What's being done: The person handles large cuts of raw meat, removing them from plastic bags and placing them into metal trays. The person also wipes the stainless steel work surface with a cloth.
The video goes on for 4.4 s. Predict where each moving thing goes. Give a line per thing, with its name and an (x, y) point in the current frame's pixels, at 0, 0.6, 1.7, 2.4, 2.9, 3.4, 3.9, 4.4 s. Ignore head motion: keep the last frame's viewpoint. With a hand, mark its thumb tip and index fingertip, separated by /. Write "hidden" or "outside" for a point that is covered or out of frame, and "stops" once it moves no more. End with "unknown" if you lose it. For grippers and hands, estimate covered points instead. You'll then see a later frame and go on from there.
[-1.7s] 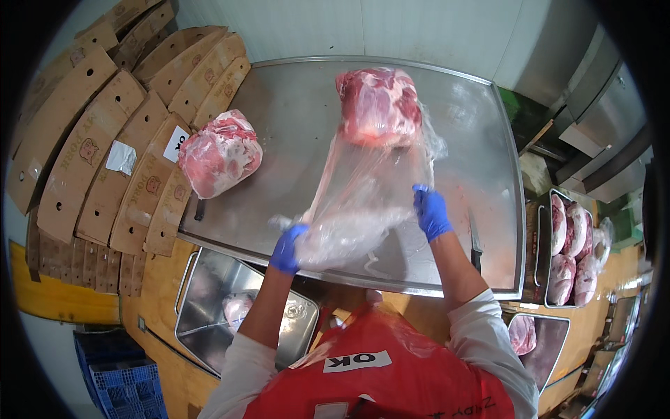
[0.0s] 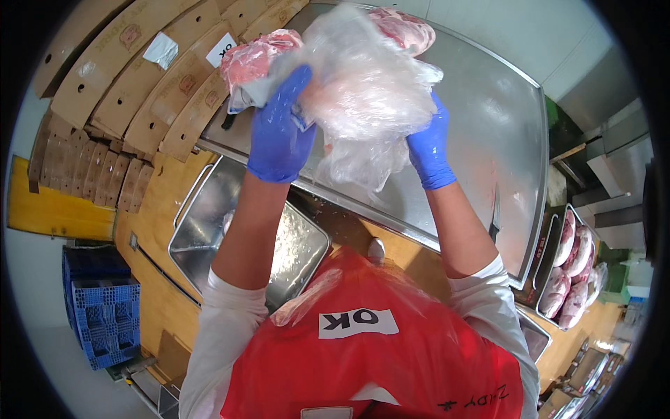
clear plastic wrap: (356, 94) (386, 171) (328, 233) outside outside hidden hidden hidden
left hand: (318, 99)/(320, 78) (361, 167)/(372, 179) (322, 233)/(320, 216) outside outside (266, 416)/outside (275, 273)/(270, 265) (343, 178)/(342, 167)
right hand: (396, 104)/(400, 85) (398, 193)/(408, 169) (334, 207)/(322, 208) (257, 329)/(251, 318) (294, 283)/(291, 275) (342, 283)/(347, 273) (413, 276)/(417, 265) (448, 236)/(462, 219)

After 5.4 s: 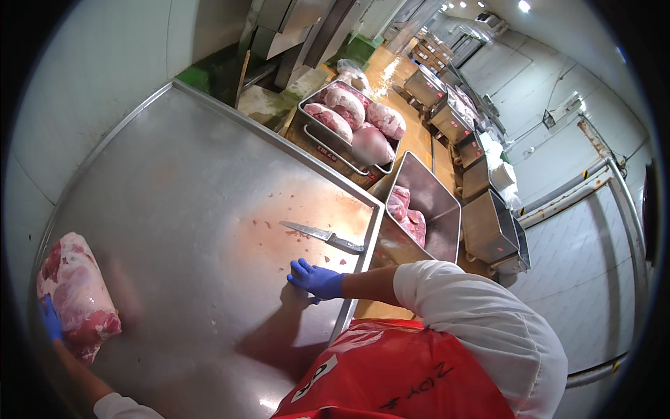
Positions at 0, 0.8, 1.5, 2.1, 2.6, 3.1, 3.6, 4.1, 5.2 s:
large red raw pork cut: (77, 296) (116, 300) (251, 316) (287, 333) (427, 264) (459, 244) (459, 244) hidden hidden
left hand: (50, 298)/(40, 296) (85, 299)/(66, 296) (199, 366)/(200, 344) (263, 352)/(239, 339) (442, 237)/(435, 231) (445, 299)/(429, 280) outside (400, 408)/(402, 402) outside
right hand: (318, 301)/(290, 275) (313, 294)/(293, 266) (270, 256)/(270, 267) (325, 283)/(320, 297) (486, 251)/(462, 253) (438, 297)/(436, 308) (398, 265)/(406, 269) (305, 327)/(307, 320) outside

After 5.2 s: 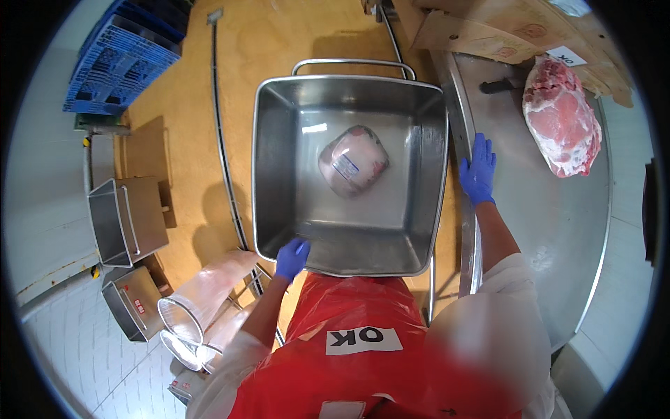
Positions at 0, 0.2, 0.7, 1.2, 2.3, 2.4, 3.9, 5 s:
large raw pork cut with pale skin: (353, 160) (353, 160) (361, 162) (365, 170) (355, 210) (355, 211) (356, 216) (346, 212)
clear plastic wrap: (353, 160) (353, 160) (361, 162) (365, 168) (352, 206) (353, 208) (356, 213) (346, 212)
small white and blue label: (347, 166) (347, 166) (345, 172) (348, 183) hidden hidden hidden hidden
left hand: (309, 245)/(305, 242) (331, 195)/(327, 197) (358, 135)/(343, 126) (368, 139)/(359, 137) (373, 185)/(363, 186) (373, 187)/(364, 187) (342, 218)/(331, 204) (312, 186)/(319, 191)
right hand: (466, 161)/(480, 136) (469, 161)/(483, 136) (469, 163)/(483, 137) (472, 165)/(487, 139) (472, 164)/(487, 138) (472, 164)/(486, 138) (471, 157)/(482, 136) (384, 202)/(376, 207)

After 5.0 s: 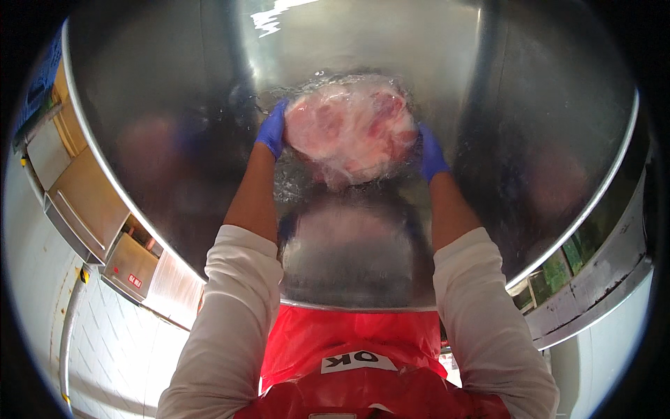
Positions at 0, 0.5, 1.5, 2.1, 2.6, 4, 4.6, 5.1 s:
large raw pork cut with pale skin: (350, 129) (344, 140) (498, 262) (539, 276) (536, 280) (532, 312) (525, 340) (518, 353)
clear plastic wrap: (350, 129) (344, 140) (497, 261) (535, 274) (535, 280) (542, 271) (538, 265) (521, 288)
left hand: (284, 99)/(300, 104) (270, 125)/(280, 125) (511, 407)/(535, 364) (508, 343)/(537, 349) (319, 173)/(302, 171) (554, 375)/(557, 366) (543, 311)/(542, 308) (510, 348)/(511, 344)
right hand: (421, 122)/(405, 127) (420, 128)/(398, 126) (515, 380)/(513, 344) (464, 350)/(469, 338) (371, 348)/(368, 346) (515, 348)/(532, 339) (497, 358)/(523, 352) (504, 360)/(504, 358)

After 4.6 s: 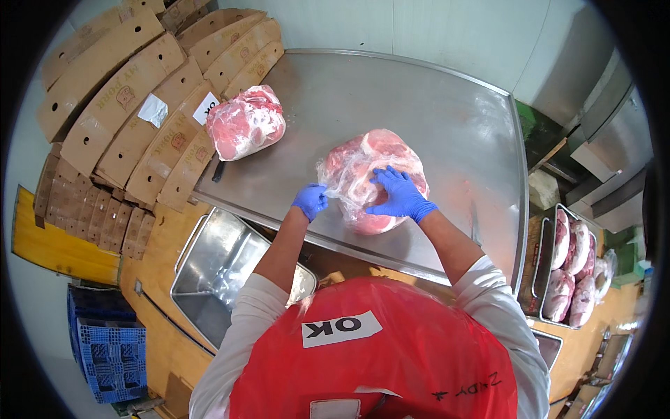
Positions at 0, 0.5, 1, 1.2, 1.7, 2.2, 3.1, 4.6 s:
large raw pork cut with pale skin: (375, 180) (374, 185) (375, 190) (372, 194) (379, 194) stops
clear plastic wrap: (358, 183) (373, 195) (386, 196) (385, 205) (377, 209) (377, 205) (393, 217) (366, 215)
left hand: (323, 187)/(324, 187) (334, 208)/(336, 207) (351, 207)/(348, 191) (360, 201)/(353, 184) (358, 172)/(356, 173) (385, 174)/(387, 174) (371, 267)/(391, 254) (331, 220)/(340, 210)
right hand: (370, 212)/(368, 180) (374, 201)/(377, 200) (397, 222)/(405, 234) (407, 232)/(411, 237) (398, 244)/(404, 244) (377, 200)/(381, 182) (392, 278)/(396, 286) (393, 209)/(395, 202)

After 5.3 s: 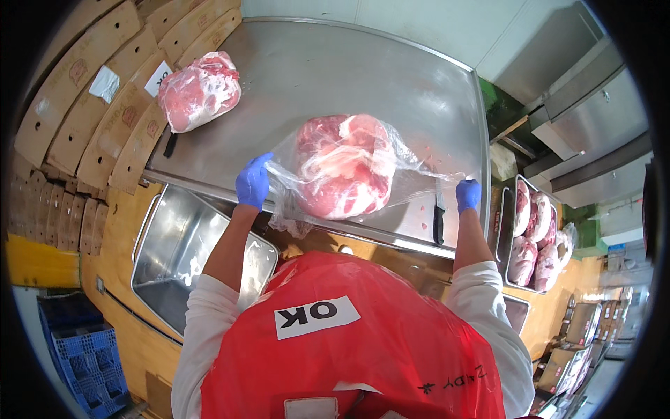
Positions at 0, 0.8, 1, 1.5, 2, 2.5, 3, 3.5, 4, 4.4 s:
large raw pork cut with pale skin: (343, 166) (343, 166) (343, 166) (340, 168) (339, 168) (347, 103) (349, 126) (356, 110) (356, 119) (356, 119)
clear plastic wrap: (351, 171) (342, 175) (345, 176) (339, 178) (338, 170) (350, 121) (343, 139) (341, 134) (330, 176) (329, 186)
small white and blue label: hidden hidden hidden hidden hidden hidden hidden (369, 112) (380, 130) (378, 139)
left hand: (264, 169)/(264, 153) (283, 187)/(293, 188) (282, 195)/(288, 196) (286, 201)/(295, 204) (302, 209)/(306, 210) (301, 106)/(307, 107) (297, 138)/(302, 142) (269, 154)/(266, 160) (242, 194)/(243, 194) (246, 207)/(246, 195)
right hand: (462, 178)/(466, 178) (407, 171)/(405, 166) (427, 173)/(431, 172) (368, 197)/(354, 201) (376, 195)/(367, 193) (385, 132)/(385, 132) (391, 153)/(394, 153) (396, 139)/(401, 143) (398, 235)/(397, 236) (372, 154)/(383, 138)

